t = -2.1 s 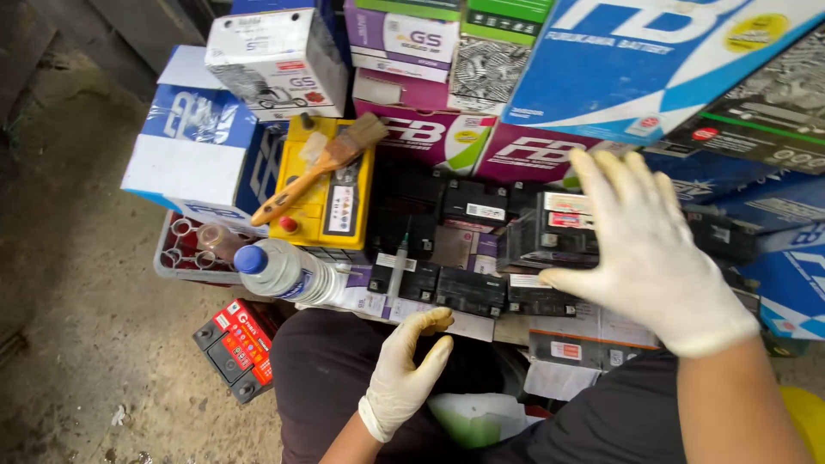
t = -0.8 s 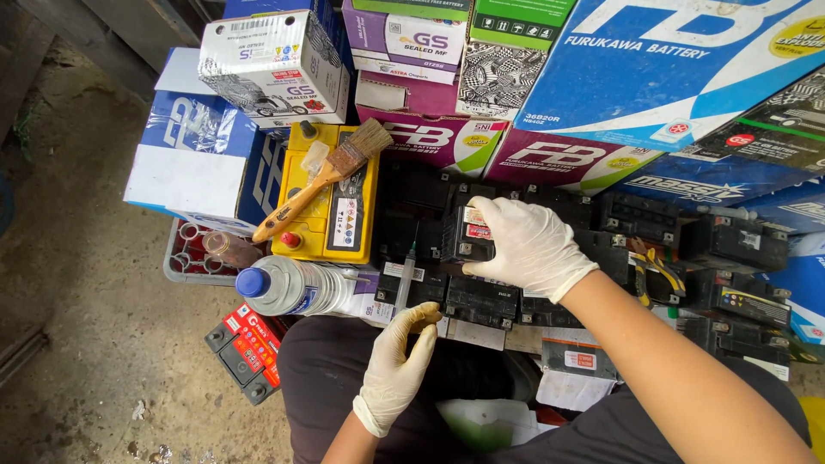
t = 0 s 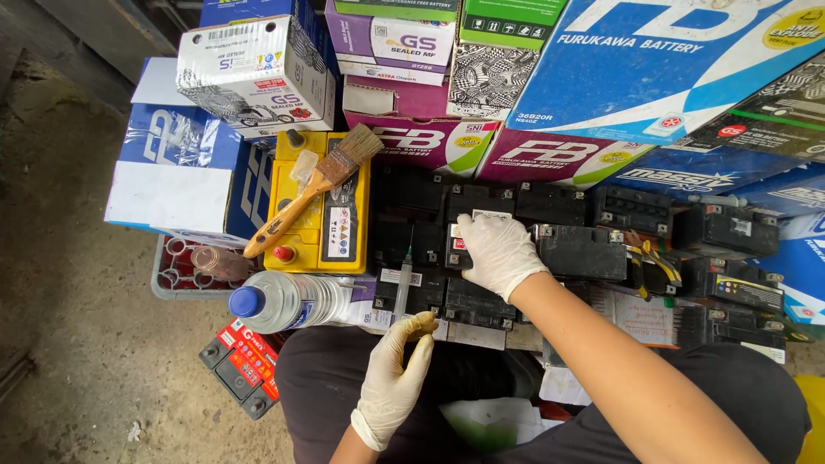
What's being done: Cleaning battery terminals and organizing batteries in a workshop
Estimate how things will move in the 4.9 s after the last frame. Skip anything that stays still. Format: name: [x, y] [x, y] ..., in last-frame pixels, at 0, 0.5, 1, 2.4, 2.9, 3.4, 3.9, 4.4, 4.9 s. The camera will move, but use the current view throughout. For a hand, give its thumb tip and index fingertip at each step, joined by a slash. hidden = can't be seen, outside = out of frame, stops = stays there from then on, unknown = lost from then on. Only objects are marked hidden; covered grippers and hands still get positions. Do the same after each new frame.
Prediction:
left hand: [427, 339]/[434, 316] [434, 345]/[442, 324] [446, 351]/[453, 331] [467, 340]/[476, 321] [468, 346]/[476, 328] [478, 350]/[483, 331] [502, 348]/[505, 311] stops
right hand: [466, 272]/[473, 235] [464, 273]/[474, 238] [466, 276]/[470, 233] [498, 206]/[508, 190] [501, 217]/[504, 209] [494, 214]/[506, 211] [506, 196]/[495, 187] [509, 213]/[502, 217] [485, 201]/[464, 186]

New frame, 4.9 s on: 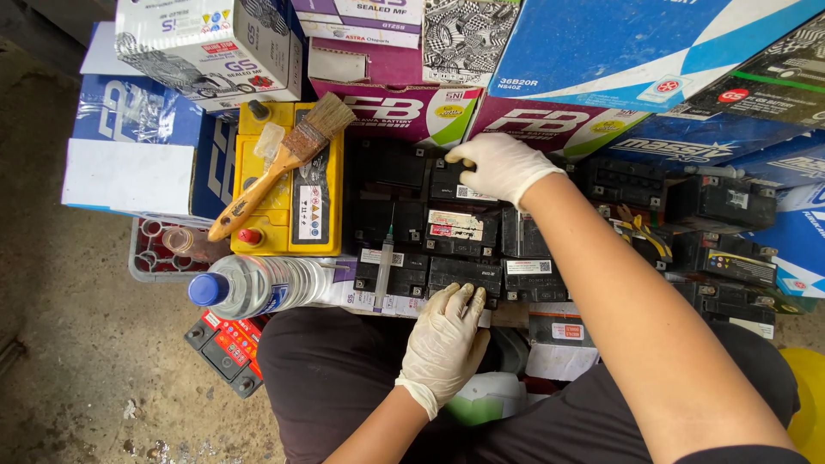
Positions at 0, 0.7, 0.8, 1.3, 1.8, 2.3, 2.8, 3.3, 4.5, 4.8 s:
left hand: [482, 326]/[483, 289] [478, 328]/[479, 289] [478, 328]/[480, 289] [480, 328]/[480, 287] [487, 329]/[482, 284] [491, 326]/[484, 281] [501, 296]/[491, 250] [498, 278]/[478, 227] [505, 278]/[474, 226] [506, 278]/[473, 226]
right hand: [467, 174]/[446, 158] [445, 175]/[429, 174] [445, 176]/[429, 174] [453, 182]/[435, 159] [534, 273]/[555, 176] [530, 267]/[555, 202] [602, 183]/[611, 159] [586, 178]/[588, 156] [539, 205]/[533, 159] [526, 204]/[541, 173]

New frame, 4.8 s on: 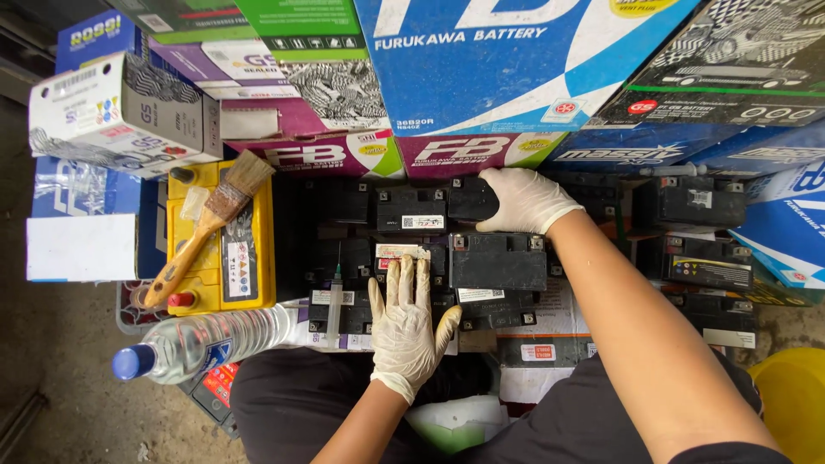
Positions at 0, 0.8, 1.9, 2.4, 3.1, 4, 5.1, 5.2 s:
plain black battery: [485, 198] [532, 203] [555, 211] [523, 256] [522, 262] [518, 263] stops
left hand: [460, 309]/[421, 259] [459, 307]/[422, 258] [454, 188]/[446, 124] [413, 362]/[408, 322] [422, 370]/[406, 327] [519, 304]/[473, 202] [523, 305]/[476, 208] [522, 306]/[478, 208]
right hand: [476, 229]/[491, 195] [506, 241]/[514, 187] [523, 256]/[534, 175] [513, 300]/[506, 227] [678, 285]/[698, 237] [622, 215]/[629, 209] [600, 211]/[610, 208] [600, 211]/[609, 208]

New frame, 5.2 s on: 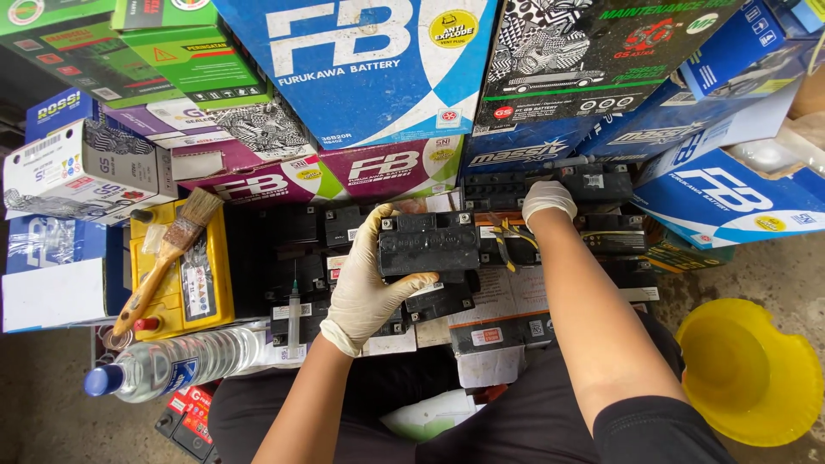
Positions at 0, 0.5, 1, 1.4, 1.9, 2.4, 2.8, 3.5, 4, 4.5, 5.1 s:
green toothbrush: hidden [542, 219] [700, 152] [642, 170] [612, 156] [614, 149] [593, 155] [733, 136] [753, 136] [761, 129] [752, 118]
black battery with torn grey sticker: [594, 183] [594, 183] [594, 183] [593, 180] [578, 183] [579, 181] [570, 191] [577, 187] stops
right hand: [521, 202]/[531, 200] [530, 205]/[537, 204] [688, 172]/[677, 181] [618, 169]/[625, 179] [596, 154]/[608, 183] [589, 154]/[603, 171] [577, 166]/[586, 174] [736, 117]/[771, 109] [752, 122]/[744, 114] [797, 93]/[787, 94] [782, 77]/[764, 82]

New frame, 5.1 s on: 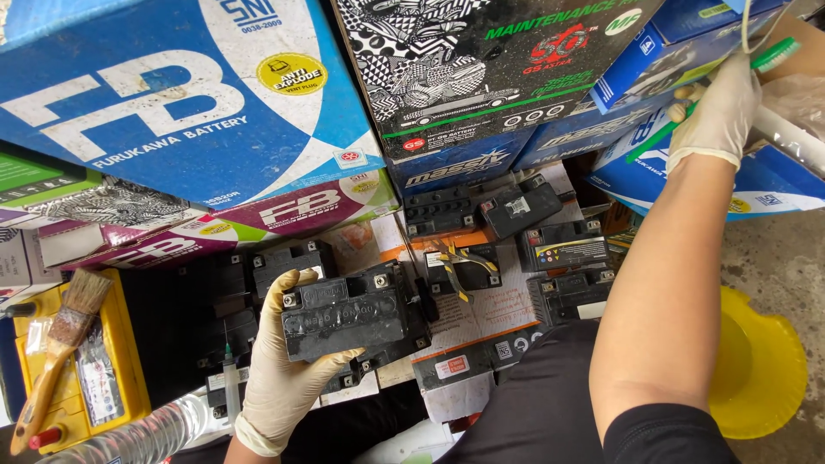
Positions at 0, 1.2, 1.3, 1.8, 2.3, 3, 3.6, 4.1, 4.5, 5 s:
green toothbrush: [709, 104] [710, 120] [706, 122] [685, 124] [758, 80] outside outside outside [785, 9] [755, 25]
blue battery box with motorcycle picture: [670, 58] [664, 59] [662, 59] [661, 58] [676, 47] [686, 33] stops
left hand: [358, 351]/[297, 274] [362, 351]/[302, 275] [360, 354]/[286, 269] [531, 426]/[506, 361] [738, 132]/[782, 80] [694, 99]/[721, 40] [687, 106]/[712, 66] [681, 114]/[705, 71] [677, 103]/[698, 65] [708, 108]/[725, 68]
right hand: [738, 53]/[719, 59] [723, 68]/[719, 53] [725, 67]/[715, 60] [736, 52]/[710, 62] [724, 45]/[716, 57] outside/[791, 125] outside outside outside outside

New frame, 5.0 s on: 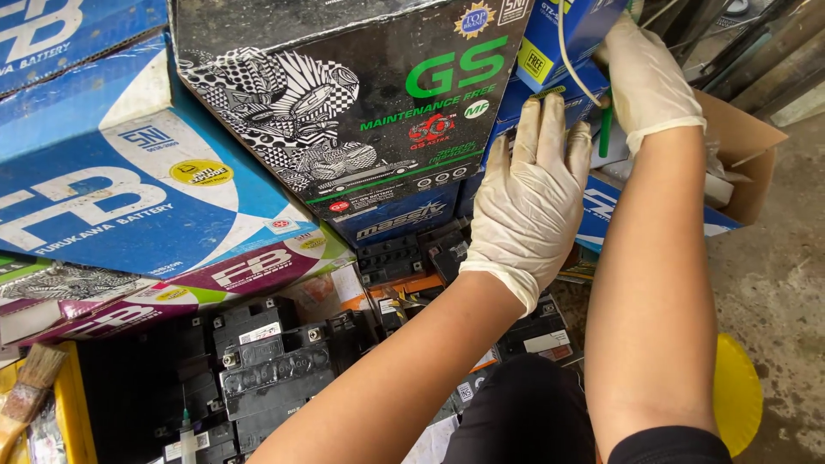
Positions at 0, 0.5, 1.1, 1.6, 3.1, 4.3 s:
green toothbrush: [614, 90] [653, 75] [747, 289] [657, 309] [312, 415] [272, 434]
blue battery box with motorcycle picture: [548, 101] [551, 103] [539, 123] stops
blue battery box with yellow sticker: [567, 32] [573, 30] [563, 53] stops
left hand: [573, 161]/[580, 130] [566, 173]/[581, 136] [570, 284]/[567, 222] [497, 449]/[505, 401] [279, 410]/[241, 333] [283, 414]/[245, 336]
right hand: [610, 4]/[611, 28] outside/[643, 25] [783, 247]/[773, 250] [643, 309]/[639, 272] [322, 437]/[300, 401] [284, 449]/[258, 420]

